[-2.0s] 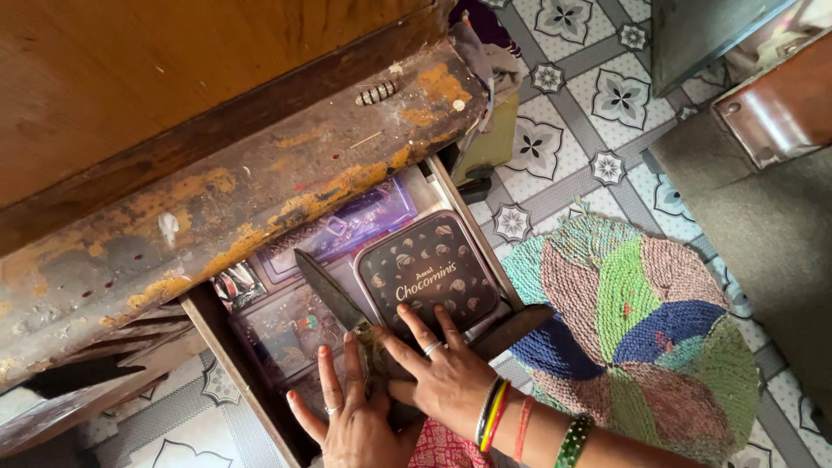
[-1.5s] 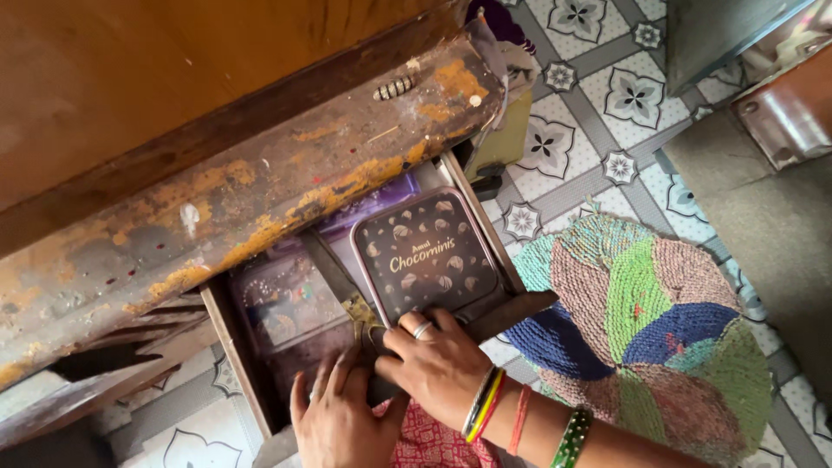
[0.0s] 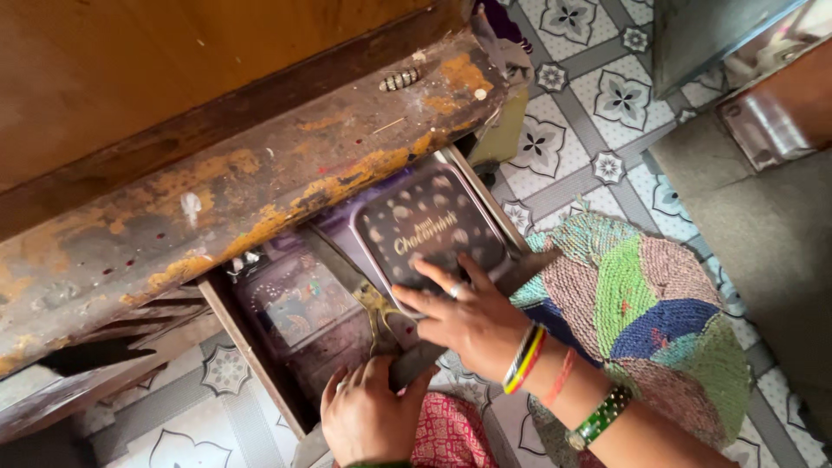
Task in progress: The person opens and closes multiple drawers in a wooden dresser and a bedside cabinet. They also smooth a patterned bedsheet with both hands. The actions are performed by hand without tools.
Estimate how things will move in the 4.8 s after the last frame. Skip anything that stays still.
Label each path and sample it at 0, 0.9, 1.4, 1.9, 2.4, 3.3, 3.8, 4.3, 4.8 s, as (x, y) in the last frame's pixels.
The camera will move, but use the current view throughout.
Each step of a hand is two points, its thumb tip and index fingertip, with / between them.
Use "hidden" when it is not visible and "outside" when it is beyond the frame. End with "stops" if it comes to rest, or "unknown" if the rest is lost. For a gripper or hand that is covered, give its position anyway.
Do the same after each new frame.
wooden drawer with chocolate tin and scissors: (364, 283) (357, 273) (347, 254) (335, 242) (352, 236) (357, 298) (344, 253) (334, 242) (338, 244)
left hand: (432, 366)/(393, 361) (262, 371)/(291, 355) (232, 317)/(260, 309) (186, 312)/(213, 296) (331, 292)/(286, 241) (384, 398)/(364, 352) (348, 295)/(326, 262) (327, 294)/(299, 256) (323, 285)/(306, 258)
right hand: (444, 331)/(436, 332) (447, 307)/(431, 307) (414, 277)/(398, 268) (387, 238)/(365, 222) (368, 221)/(355, 218) (430, 354)/(429, 357) (385, 264)/(367, 252) (371, 255)/(355, 229) (366, 256)/(345, 218)

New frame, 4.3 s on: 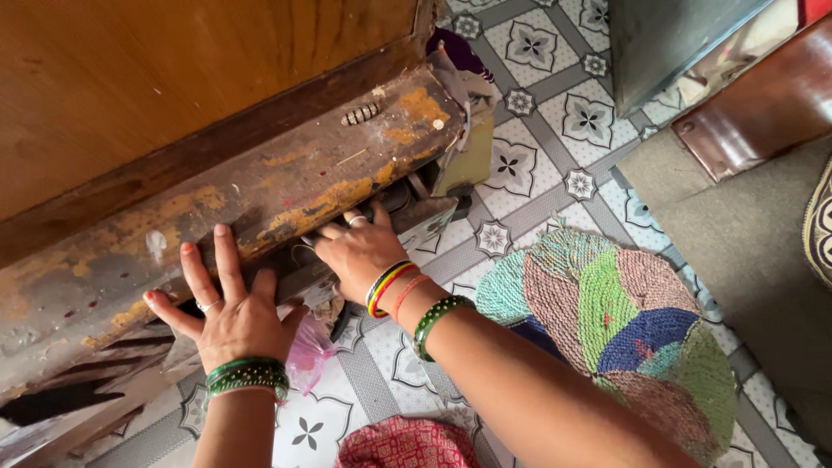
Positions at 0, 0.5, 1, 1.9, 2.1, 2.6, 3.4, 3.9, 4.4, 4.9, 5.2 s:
wooden drawer with chocolate tin and scissors: (306, 266) (309, 267) (339, 325) (312, 263) stops
left hand: (301, 319)/(271, 283) (296, 310)/(278, 283) (367, 438)/(351, 407) (275, 284)/(267, 272) (268, 273)/(259, 269) (258, 280)/(245, 269) outside outside outside outside outside
right hand: (343, 277)/(326, 252) (339, 279)/(316, 242) (405, 384)/(402, 383) (349, 262)/(327, 232) (344, 253)/(320, 234) (336, 259)/(285, 199) (65, 466)/outside outside outside outside outside

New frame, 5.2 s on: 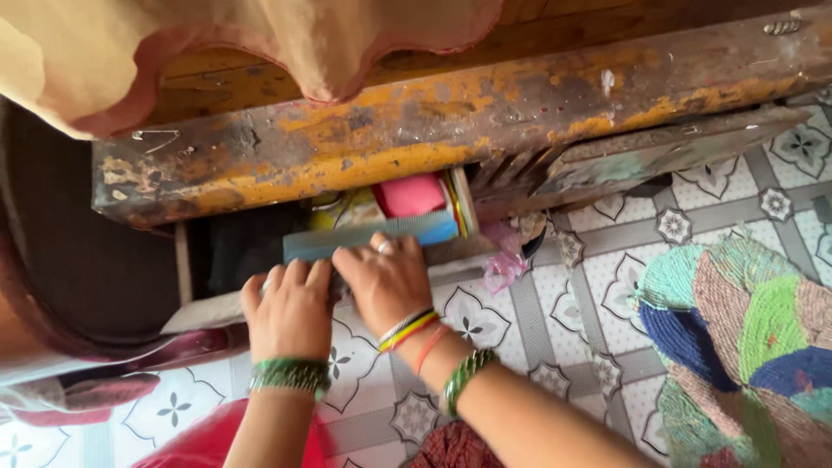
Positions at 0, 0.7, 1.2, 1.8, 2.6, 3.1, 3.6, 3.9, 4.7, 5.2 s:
wooden drawer with comb and padlock: (325, 247) (326, 234) (330, 272) (329, 262) (319, 237) (321, 237) (321, 233) (321, 231) (320, 227) (354, 256)
left hand: (324, 291)/(328, 271) (320, 240)/(319, 215) (338, 327)/(335, 309) (337, 323)/(336, 298) (299, 227)/(292, 215) (300, 228)/(293, 214) (296, 217)/(288, 203) (297, 222)/(291, 209) (301, 225)/(293, 194) (459, 293)/(427, 221)
right hand: (349, 264)/(345, 265) (345, 220)/(341, 212) (361, 303)/(355, 300) (361, 298)/(353, 292) (337, 220)/(346, 218) (359, 233)/(329, 210) (351, 217)/(351, 215) (347, 215)/(350, 213) (350, 243)/(335, 202) (482, 291)/(528, 188)

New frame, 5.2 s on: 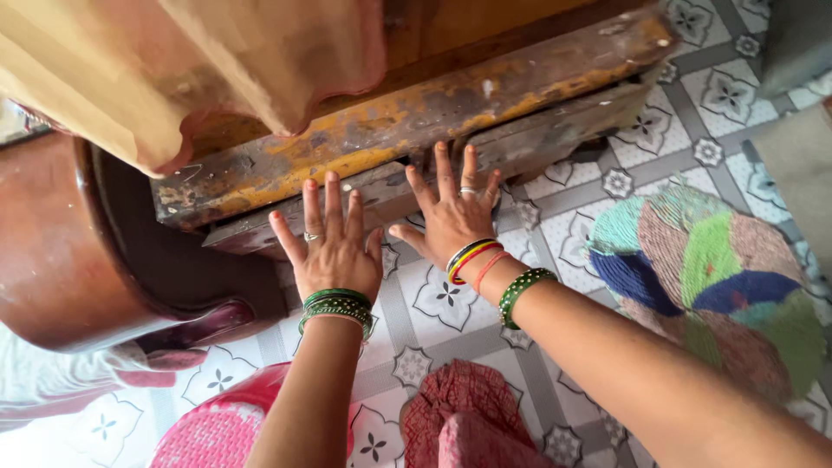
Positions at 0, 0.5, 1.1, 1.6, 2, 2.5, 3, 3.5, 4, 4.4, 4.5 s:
left hand: (374, 235)/(350, 195) (385, 237)/(325, 177) outside unknown
right hand: (391, 233)/(409, 166) (391, 258)/(392, 150) outside unknown

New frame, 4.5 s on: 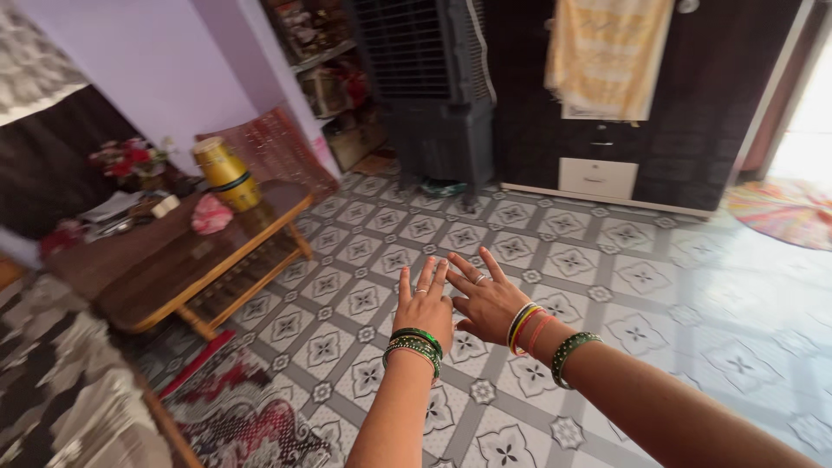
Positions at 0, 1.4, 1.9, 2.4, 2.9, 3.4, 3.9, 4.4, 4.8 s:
left hand: (449, 319)/(438, 306) (151, 276)/(98, 238) (101, 221)/(51, 196) (65, 159)/(19, 133) (14, 155)/outside outside outside outside outside
right hand: (459, 329)/(453, 304) (164, 264)/(112, 232) (128, 212)/(79, 181) (71, 156)/(28, 124) (27, 157)/outside outside (6, 133)/outside outside outside

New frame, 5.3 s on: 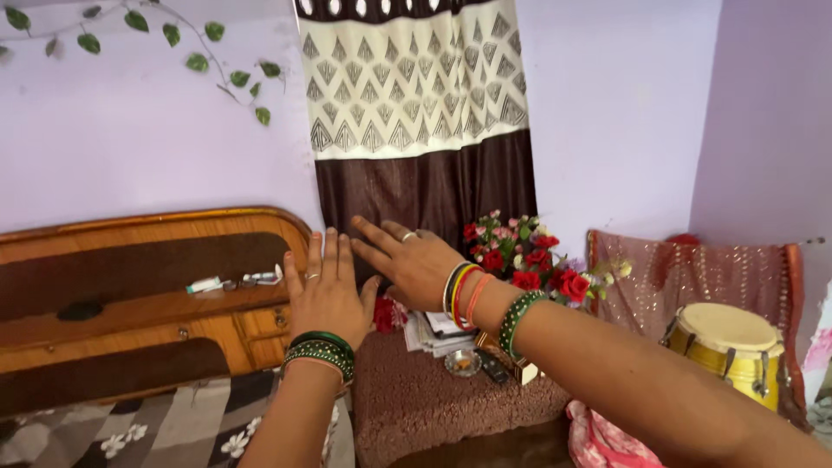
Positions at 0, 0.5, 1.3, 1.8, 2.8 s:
left hand: (375, 283)/(341, 239) (372, 293)/(347, 253) (266, 284)/(251, 247) (269, 276)/(251, 240) (372, 336)/(363, 312)
right hand: (394, 298)/(357, 243) (391, 293)/(355, 248) (283, 283)/(256, 241) (286, 283)/(257, 234) (373, 322)/(373, 292)

